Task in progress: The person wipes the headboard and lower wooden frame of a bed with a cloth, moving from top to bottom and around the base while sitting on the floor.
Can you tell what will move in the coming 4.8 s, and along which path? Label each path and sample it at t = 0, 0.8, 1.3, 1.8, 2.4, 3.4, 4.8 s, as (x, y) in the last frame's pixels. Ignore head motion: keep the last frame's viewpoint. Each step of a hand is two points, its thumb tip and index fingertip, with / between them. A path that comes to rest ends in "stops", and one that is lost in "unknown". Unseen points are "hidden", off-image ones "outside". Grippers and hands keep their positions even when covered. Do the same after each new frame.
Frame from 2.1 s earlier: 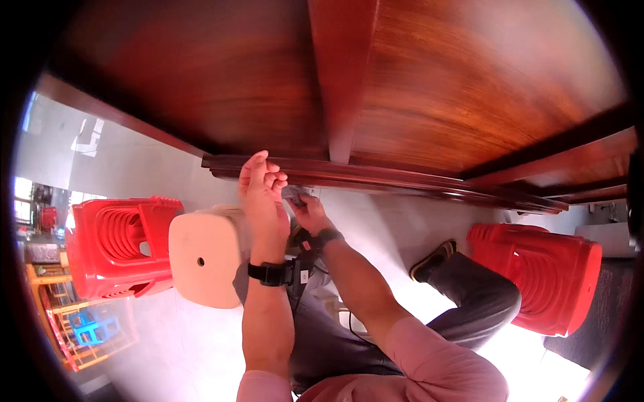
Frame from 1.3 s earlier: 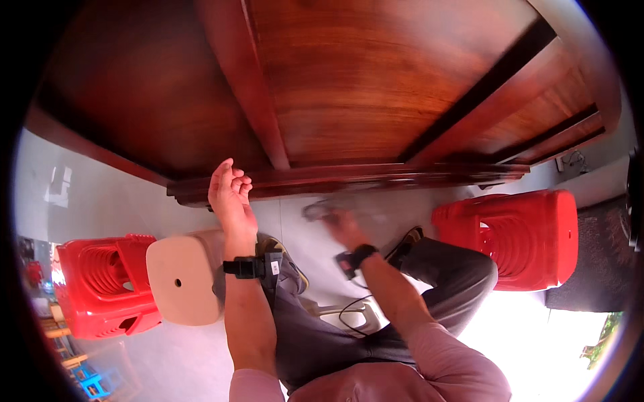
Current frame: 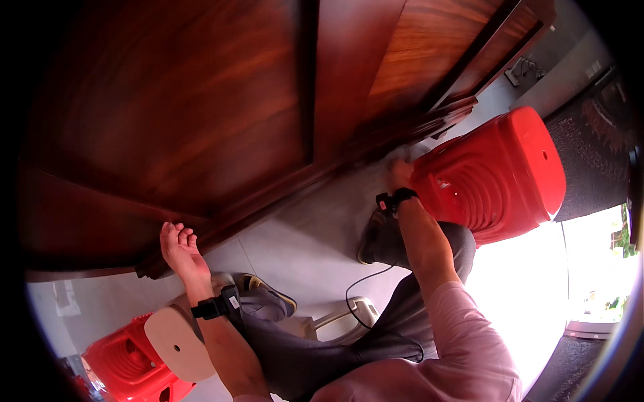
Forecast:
small grey cleaning cloth: (399, 156) (363, 176) (309, 209) (283, 221) (242, 253) (335, 193) (380, 134)
left hand: (170, 226)/(168, 221) (164, 243)/(160, 239) (173, 222)/(170, 215) (163, 265)/(161, 262) (180, 247)/(176, 244) (169, 247)/(166, 242) (178, 229)/(177, 222)
right hand: (389, 152)/(392, 151) (364, 177)/(357, 175) (312, 218)/(311, 214) (286, 235)/(285, 234) (239, 264)/(241, 257) (347, 181)/(336, 175) (371, 144)/(377, 130)

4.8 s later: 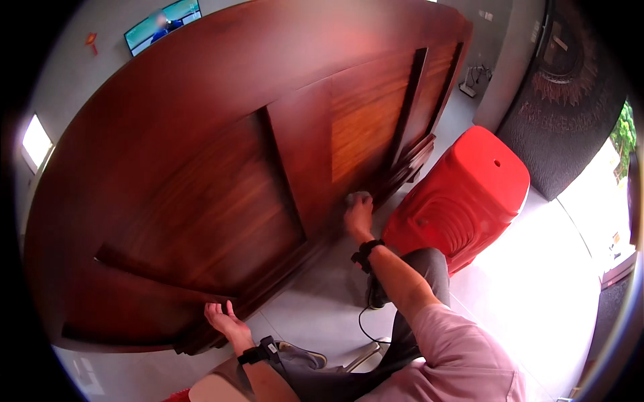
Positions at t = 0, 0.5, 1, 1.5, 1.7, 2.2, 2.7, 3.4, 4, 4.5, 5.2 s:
small grey cleaning cloth: (357, 198) (357, 211) (281, 276) (323, 248) (261, 282) (323, 258) (313, 318) (303, 303) (280, 325) (280, 315) (258, 311)
left hand: (209, 306)/(206, 301) (212, 305)/(206, 299) (212, 300)/(211, 294) (202, 312)/(201, 306) (200, 315)/(199, 309) (210, 310)/(206, 304) (316, 319)/(310, 300) (303, 313)/(287, 293) (269, 318)/(276, 317) (270, 320)/(263, 310) (246, 313)/(244, 310)
right hand: (352, 208)/(355, 195) (353, 221)/(357, 205) (293, 287)/(276, 281) (331, 252)/(321, 242) (276, 296)/(261, 292) (321, 265)/(324, 254) (321, 310)/(317, 310) (305, 296)/(308, 292) (290, 314)/(280, 304) (263, 304)/(265, 308) (268, 301)/(262, 300)

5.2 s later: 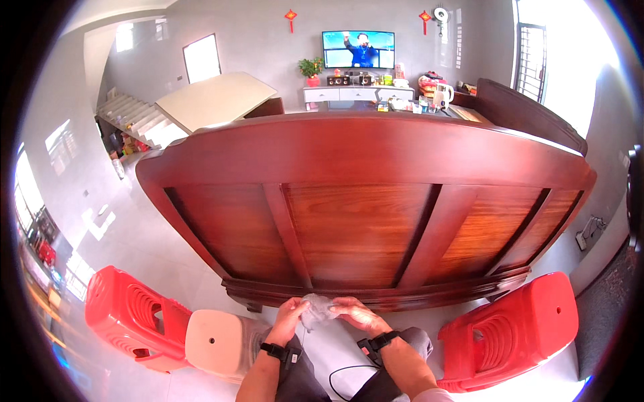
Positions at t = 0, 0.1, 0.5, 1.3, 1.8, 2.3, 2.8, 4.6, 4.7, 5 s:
small grey cleaning cloth: (317, 310) (320, 307) (319, 301) (313, 276) (319, 289) (318, 289) (320, 291) (323, 291) (324, 291) (329, 291)
left hand: (308, 303)/(308, 302) (310, 300)/(308, 295) (321, 314)/(324, 310) (300, 308)/(302, 301) (301, 308)/(303, 302) (301, 308)/(303, 302) (306, 306)/(309, 300) stops
right hand: (331, 309)/(326, 305) (333, 302)/(328, 299) (315, 306)/(311, 303) (312, 283)/(312, 268) (318, 294)/(318, 290) (317, 295)/(317, 290) (321, 300)/(318, 288) (325, 302)/(321, 286) (325, 302)/(321, 286) (333, 304)/(329, 287)

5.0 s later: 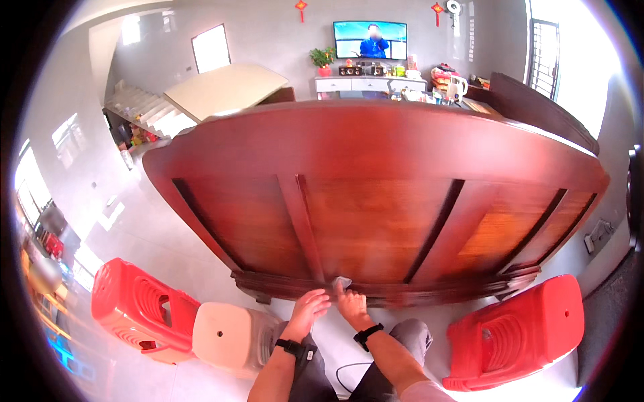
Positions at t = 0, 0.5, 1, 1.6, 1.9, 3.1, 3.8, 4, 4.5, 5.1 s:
small grey cleaning cloth: (341, 284) (385, 286) (405, 284) (405, 287) (397, 286) (411, 285) (379, 304) (378, 321) (375, 319) (404, 286)
left hand: (320, 299)/(323, 293) (332, 295)/(334, 290) (333, 294)/(334, 289) (333, 295)/(335, 290) (333, 294)/(335, 289) (342, 292)/(345, 287) (377, 308)/(379, 300) (376, 313)/(377, 312) (367, 312)/(366, 315) (402, 273)/(400, 271)
right hand: (344, 298)/(341, 280) (380, 301)/(386, 280) (400, 293)/(407, 279) (399, 298)/(408, 280) (395, 297)/(400, 285) (410, 294)/(413, 280) (379, 306)/(384, 297) (384, 313)/(384, 307) (384, 313)/(378, 310) (414, 316)/(416, 308)

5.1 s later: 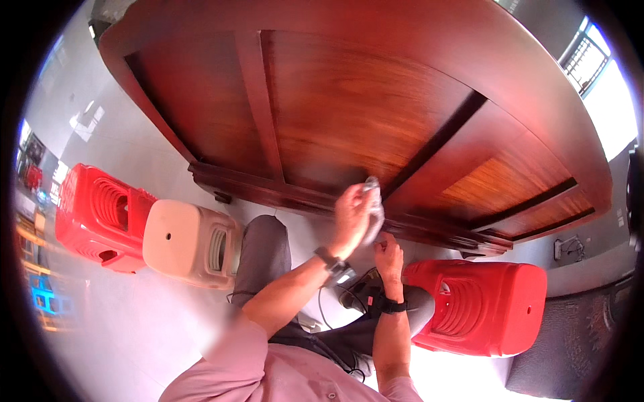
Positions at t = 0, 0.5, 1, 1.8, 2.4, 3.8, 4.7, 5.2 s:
small grey cleaning cloth: (373, 208) (374, 188) (362, 206) (371, 210) (368, 216) (339, 210) (321, 226) (343, 261)
left hand: (374, 192)/(373, 189) (390, 193)/(389, 187) (375, 213)/(374, 202) (373, 205)/(369, 210) (368, 220)/(367, 204) (335, 203)/(333, 196) (309, 227)/(304, 226) (286, 187)/(287, 187)
right hand: (376, 245)/(381, 237) (356, 263)/(363, 254) (350, 266)/(356, 261) (350, 264)/(348, 255) (343, 263)/(344, 253) (341, 253)/(341, 248) (325, 241)/(327, 238) (353, 248)/(353, 244)

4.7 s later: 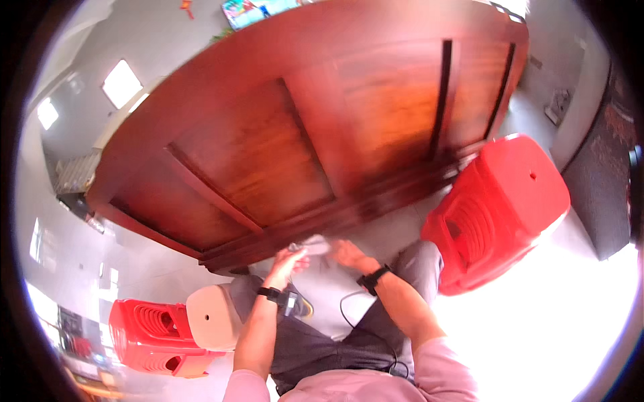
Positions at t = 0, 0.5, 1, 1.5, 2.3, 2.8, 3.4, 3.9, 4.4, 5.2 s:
small grey cleaning cloth: (313, 246) (357, 264) (440, 178) (348, 219) (351, 229) (257, 244) (378, 226) (310, 250) (413, 208) (365, 249)
left hand: (302, 252)/(301, 254) (267, 234)/(269, 234) (263, 226)/(267, 226) (245, 225)/(248, 225) (229, 229)/(231, 228) (217, 234)/(219, 233) (225, 226)/(227, 226) stops
right hand: (325, 256)/(328, 253) (358, 248)/(357, 246) (445, 176)/(452, 168) (344, 228)/(351, 214) (350, 238)/(348, 224) (261, 260)/(253, 254) (370, 237)/(374, 230) (322, 243)/(321, 239) (419, 206)/(416, 203) (352, 252)/(361, 244)

